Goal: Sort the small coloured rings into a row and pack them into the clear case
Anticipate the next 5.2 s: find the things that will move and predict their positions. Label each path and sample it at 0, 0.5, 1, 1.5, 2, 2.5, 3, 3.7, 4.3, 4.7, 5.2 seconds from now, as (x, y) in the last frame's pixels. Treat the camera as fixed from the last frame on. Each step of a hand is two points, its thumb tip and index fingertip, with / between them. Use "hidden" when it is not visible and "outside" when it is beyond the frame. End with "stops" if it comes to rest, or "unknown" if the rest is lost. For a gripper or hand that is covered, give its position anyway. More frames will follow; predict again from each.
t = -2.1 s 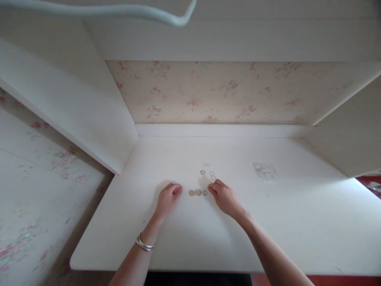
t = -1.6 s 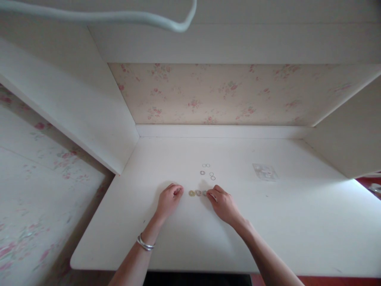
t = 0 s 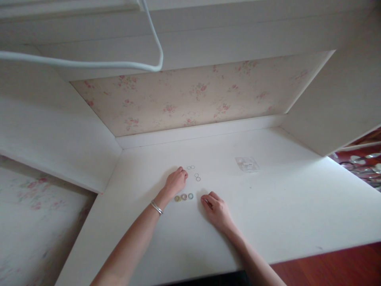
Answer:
pink ring: hidden (185, 174) (189, 189) (187, 193) (184, 197) stops
purple ring: (181, 177) (181, 177) (181, 177) (181, 177) (181, 177) (179, 179) (188, 196) (191, 197) (191, 197) (191, 197) hidden
dark purple ring: (198, 179) (198, 179) (198, 179) (198, 179) (198, 179) (198, 179) (198, 179) (198, 179) (198, 179) (197, 181) (191, 196)
left hand: (186, 175)/(187, 178) (185, 173)/(187, 174) (191, 188)/(189, 193) (191, 191)/(189, 196) (171, 190)/(172, 191) (164, 195)/(166, 196) (164, 195)/(167, 196) (165, 195)/(168, 196) (197, 182)/(200, 182) (198, 182)/(199, 184) (189, 194)/(191, 195)
right hand: (204, 199)/(200, 201) (204, 200)/(200, 202) (204, 200)/(200, 202) (204, 200)/(200, 202) (200, 194)/(197, 196) (182, 178)/(182, 182) (192, 194)/(190, 195) (202, 197)/(199, 196) (212, 194)/(209, 194) stops

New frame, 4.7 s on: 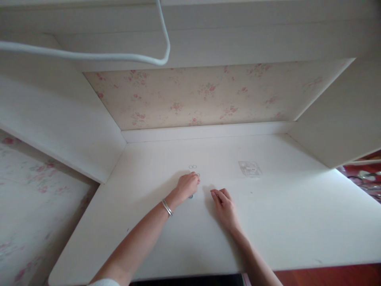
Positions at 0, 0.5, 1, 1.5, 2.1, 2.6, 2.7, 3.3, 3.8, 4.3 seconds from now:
dark purple ring: (198, 180) (190, 195) stops
light green ring: (198, 175) (198, 175) (198, 175) (198, 175) (198, 181) (196, 194) stops
pale green ring: (191, 166) (191, 166) (191, 166) (191, 166) (191, 166) (191, 166) (191, 166) (191, 166) (190, 169) (196, 192)
left hand: (199, 182)/(199, 184) (189, 192)/(191, 194) (192, 196)/(193, 198) (167, 198)/(168, 198) (167, 198)/(169, 198) (167, 198)/(169, 199) (167, 198)/(169, 199) (186, 174)/(188, 174) (189, 172)/(190, 174) (195, 189)/(196, 191)
right hand: (214, 194)/(209, 193) (213, 195)/(209, 195) (212, 195)/(208, 195) (201, 184)/(198, 179) (198, 181)/(197, 183) (198, 195)/(196, 197) (198, 197)/(196, 199) (208, 195)/(206, 196) stops

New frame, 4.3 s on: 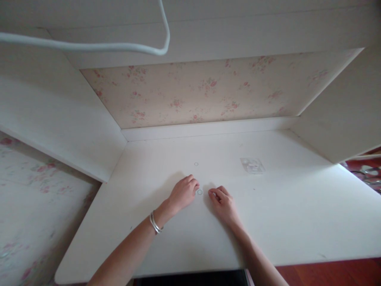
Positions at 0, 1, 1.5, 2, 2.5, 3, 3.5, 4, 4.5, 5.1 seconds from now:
pale green ring: (196, 164) (196, 164) (196, 164) (199, 164) (202, 175) (200, 192) stops
left hand: (198, 186)/(199, 189) (170, 189)/(171, 189) (165, 197)/(167, 197) (166, 198)/(169, 197) (167, 198)/(169, 198) (167, 199)/(170, 198) (166, 194)/(168, 194) stops
right hand: (212, 192)/(208, 194) (208, 187)/(204, 186) (196, 169)/(196, 169) (198, 170)/(196, 165) (201, 176)/(200, 178) (202, 193)/(201, 194) (212, 189)/(211, 189) (209, 191)/(207, 191) stops

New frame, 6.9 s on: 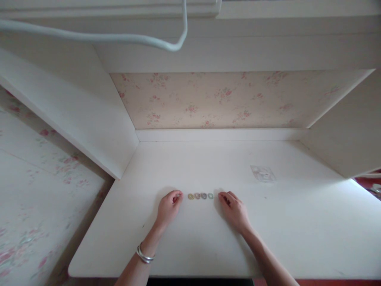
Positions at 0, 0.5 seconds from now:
right hand: (221, 196)/(218, 197) (257, 175)/(268, 169)

